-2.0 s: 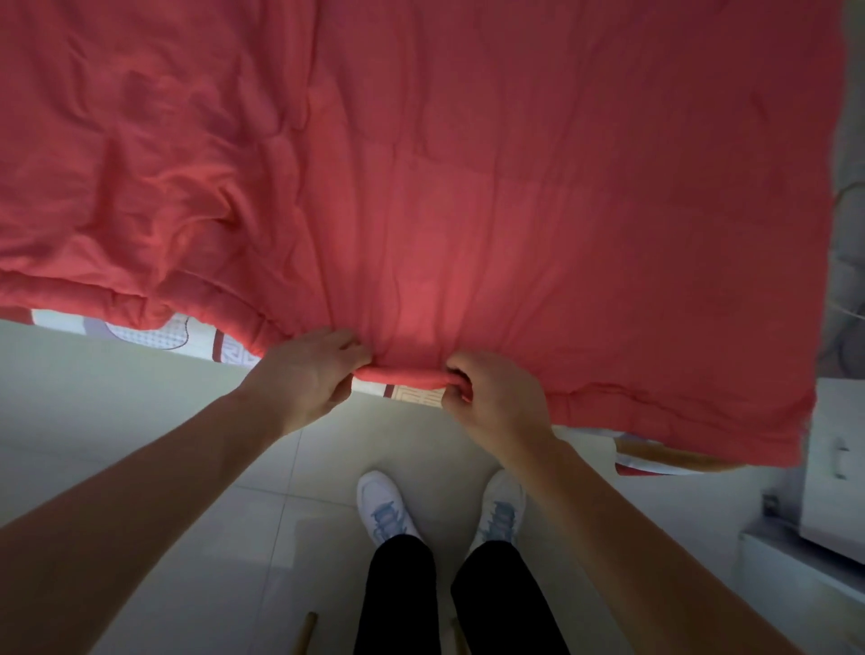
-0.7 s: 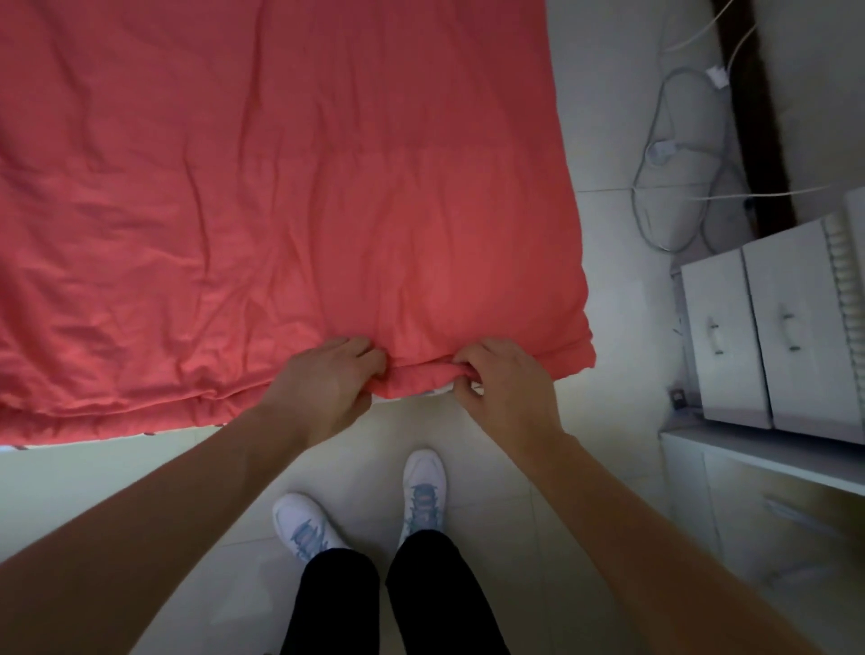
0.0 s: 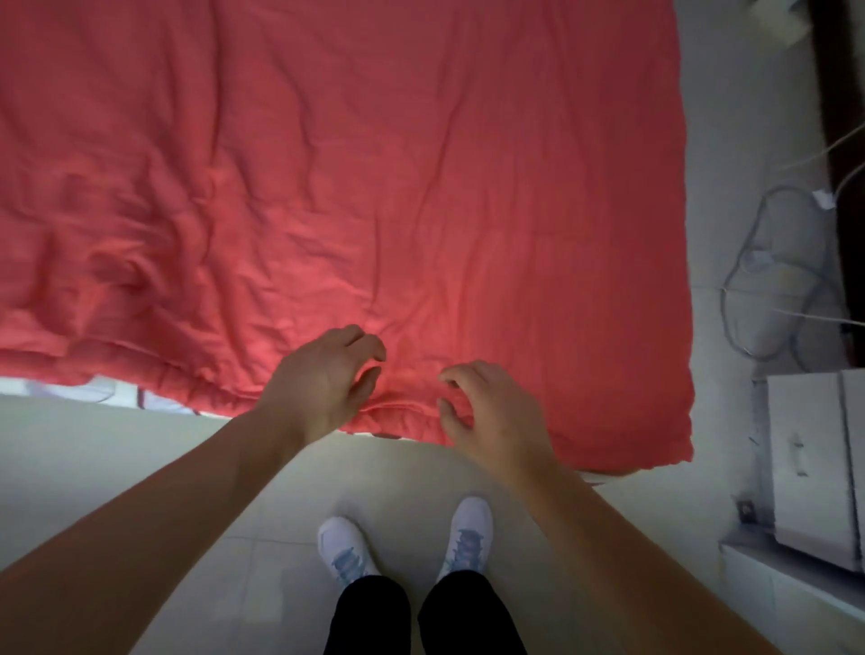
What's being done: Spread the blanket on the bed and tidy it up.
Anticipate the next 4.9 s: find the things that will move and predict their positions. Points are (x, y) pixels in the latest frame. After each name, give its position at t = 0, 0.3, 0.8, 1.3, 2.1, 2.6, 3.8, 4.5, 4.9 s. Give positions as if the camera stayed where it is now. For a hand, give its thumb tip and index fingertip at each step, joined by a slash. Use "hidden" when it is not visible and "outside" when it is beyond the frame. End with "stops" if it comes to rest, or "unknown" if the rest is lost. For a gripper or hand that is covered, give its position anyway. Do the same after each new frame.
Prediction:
red blanket: (338, 189) (338, 189) (338, 189) (338, 189) outside outside outside outside outside
left hand: (375, 374)/(383, 362) (195, 354)/(206, 336) outside outside outside outside outside outside outside
right hand: (445, 403)/(444, 383) (286, 370)/(286, 347) (20, 368)/(16, 342) outside outside outside outside outside outside

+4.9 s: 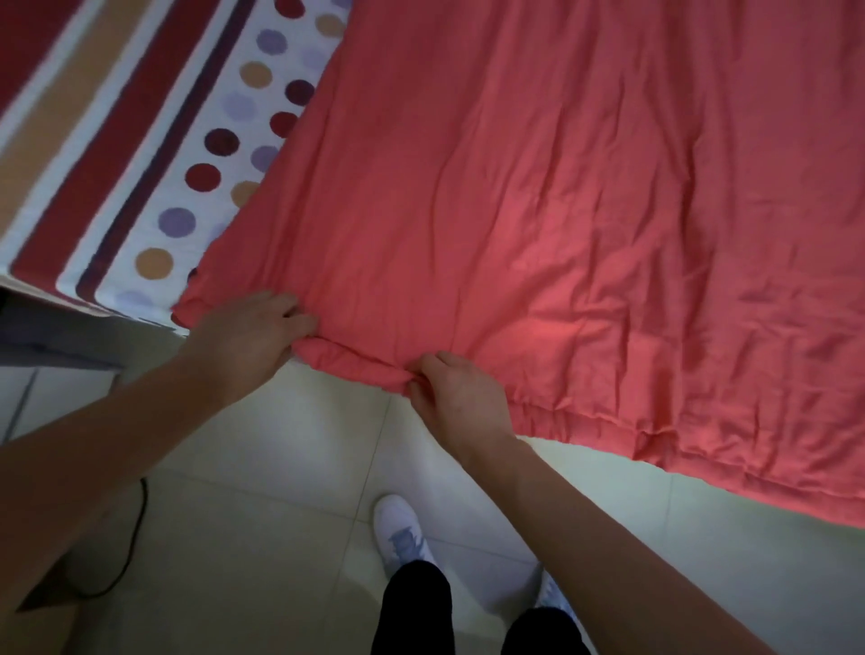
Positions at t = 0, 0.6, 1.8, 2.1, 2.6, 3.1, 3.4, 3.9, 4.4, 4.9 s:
red blanket: (595, 209) (540, 205) outside outside outside outside outside outside outside outside
left hand: (273, 358)/(297, 336) (253, 379)/(259, 360) (237, 113)/(240, 113) (272, 124)/(276, 133) (267, 122)/(260, 124) (235, 115)/(230, 103) (205, 104)/(194, 98) (236, 117)/(214, 111) outside outside
right hand: (412, 382)/(416, 375) (355, 395)/(357, 382) (303, 59)/(296, 60) (282, 51)/(278, 54) (289, 81)/(278, 82) (299, 55)/(284, 56) (254, 8)/(245, 14) (252, 10)/(261, 29) outside outside

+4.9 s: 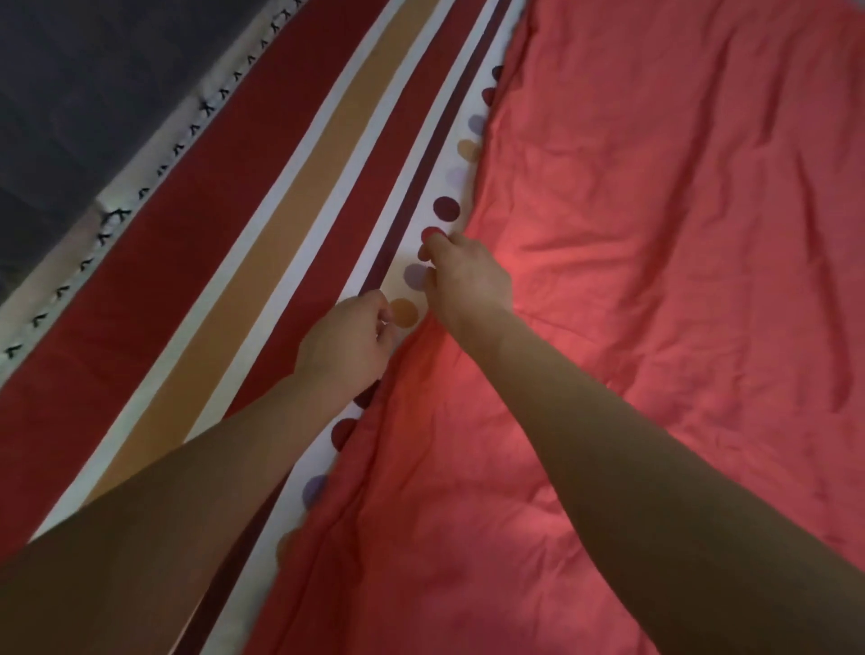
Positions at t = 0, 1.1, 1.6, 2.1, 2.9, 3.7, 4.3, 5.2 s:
red blanket: (662, 311) (610, 277) (580, 287) (597, 343) (597, 343) (497, 588) (591, 516) (591, 516)
left hand: (391, 320)/(389, 314) (376, 334)/(367, 337) (366, 340)/(360, 348) (337, 431)/(330, 441) outside outside outside/(218, 641) (399, 307)/(402, 297)
right hand: (434, 263)/(429, 247) (426, 238)/(420, 236) (429, 264)/(415, 258) (374, 348)/(348, 341) outside/(219, 640) outside (281, 533)/(274, 512) (420, 259)/(428, 248)

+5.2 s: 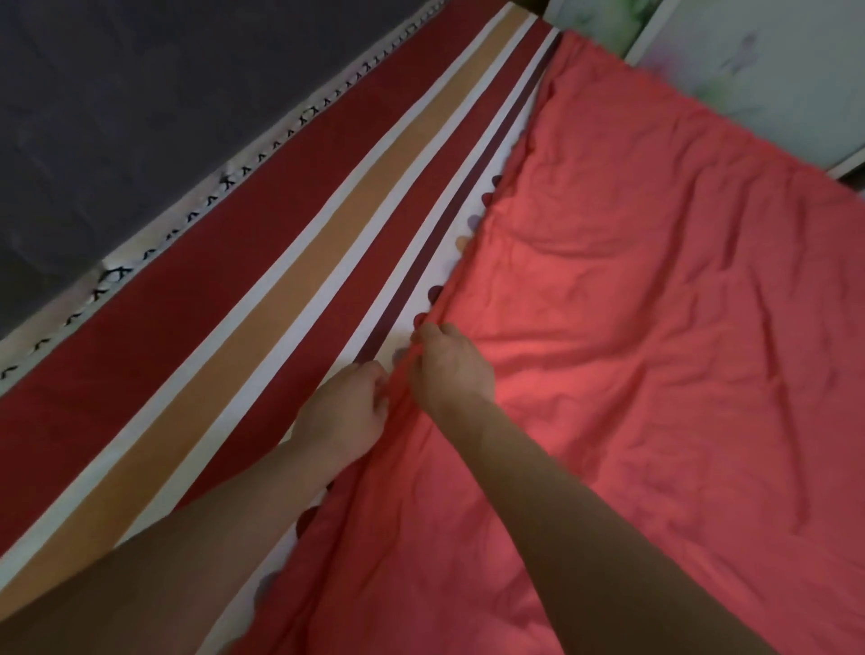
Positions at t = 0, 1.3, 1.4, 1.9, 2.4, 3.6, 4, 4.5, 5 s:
red blanket: (662, 365) (617, 336) (618, 340) (622, 356) (615, 424) (615, 424) outside outside outside
left hand: (384, 394)/(388, 383) (394, 360)/(392, 366) (376, 350)/(371, 350) (387, 349)/(375, 351) (369, 445)/(345, 463) outside outside outside outside
right hand: (411, 349)/(420, 338) (460, 259)/(458, 263) (447, 255)/(445, 258) (434, 294)/(435, 270) (419, 374)/(420, 353) (262, 642)/(226, 615) outside outside outside

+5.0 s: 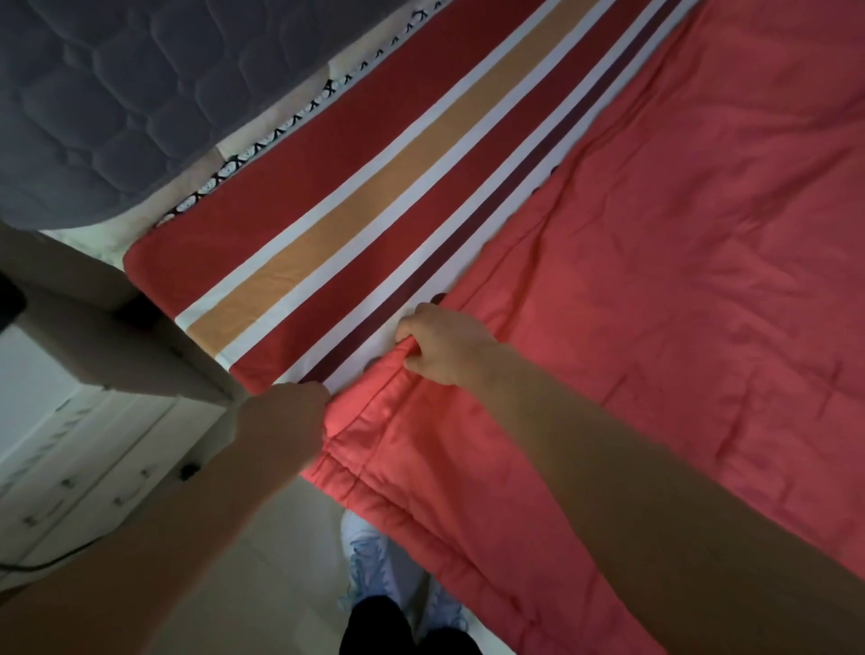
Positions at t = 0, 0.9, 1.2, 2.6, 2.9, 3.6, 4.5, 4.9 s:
left hand: (317, 416)/(316, 414) (592, 243)/(597, 218) outside unknown
right hand: (405, 353)/(394, 335) (648, 281)/(650, 248) outside unknown

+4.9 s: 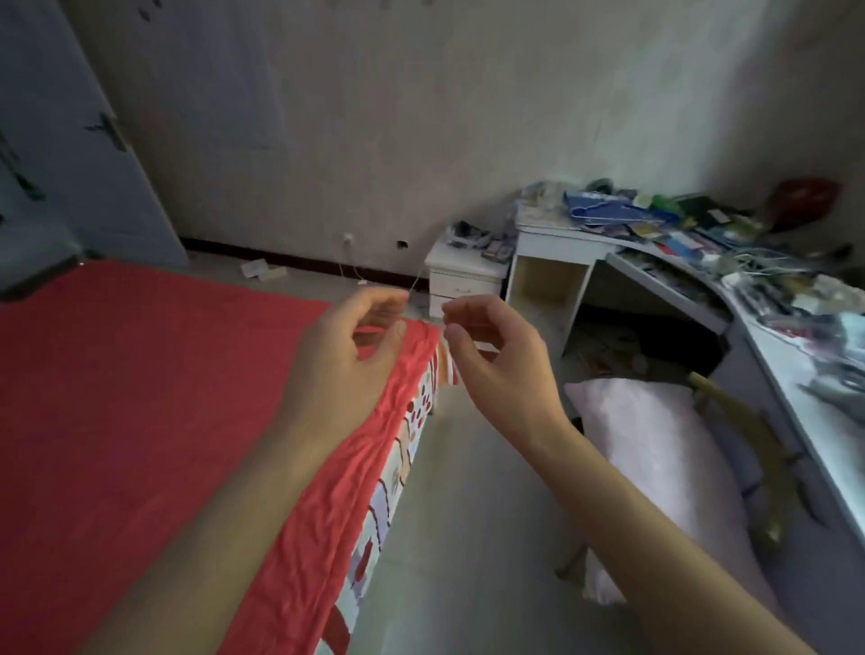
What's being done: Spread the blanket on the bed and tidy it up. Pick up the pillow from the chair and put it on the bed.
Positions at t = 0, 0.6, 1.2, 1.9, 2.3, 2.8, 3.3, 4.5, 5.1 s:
pink dotted pillow: (662, 479) (662, 479) (662, 479) (662, 479) (662, 479) (662, 479) (662, 479) (654, 466) (657, 439)
left hand: (402, 326)/(409, 296) (528, 262)/(542, 248) (638, 221)/(653, 209) (698, 238)/(715, 232) (718, 282)/(738, 279) (693, 346)/(712, 348) (671, 406)/(693, 408) (644, 438)/(658, 440) (651, 415)/(663, 420)
right hand: (454, 327)/(444, 312) (569, 282)/(566, 269) (663, 242)/(662, 229) (720, 251)/(724, 245) (735, 316)/(746, 309) (704, 380)/(720, 382) (684, 435)/(701, 440) (661, 478)/(674, 481) (668, 458)/(672, 456)

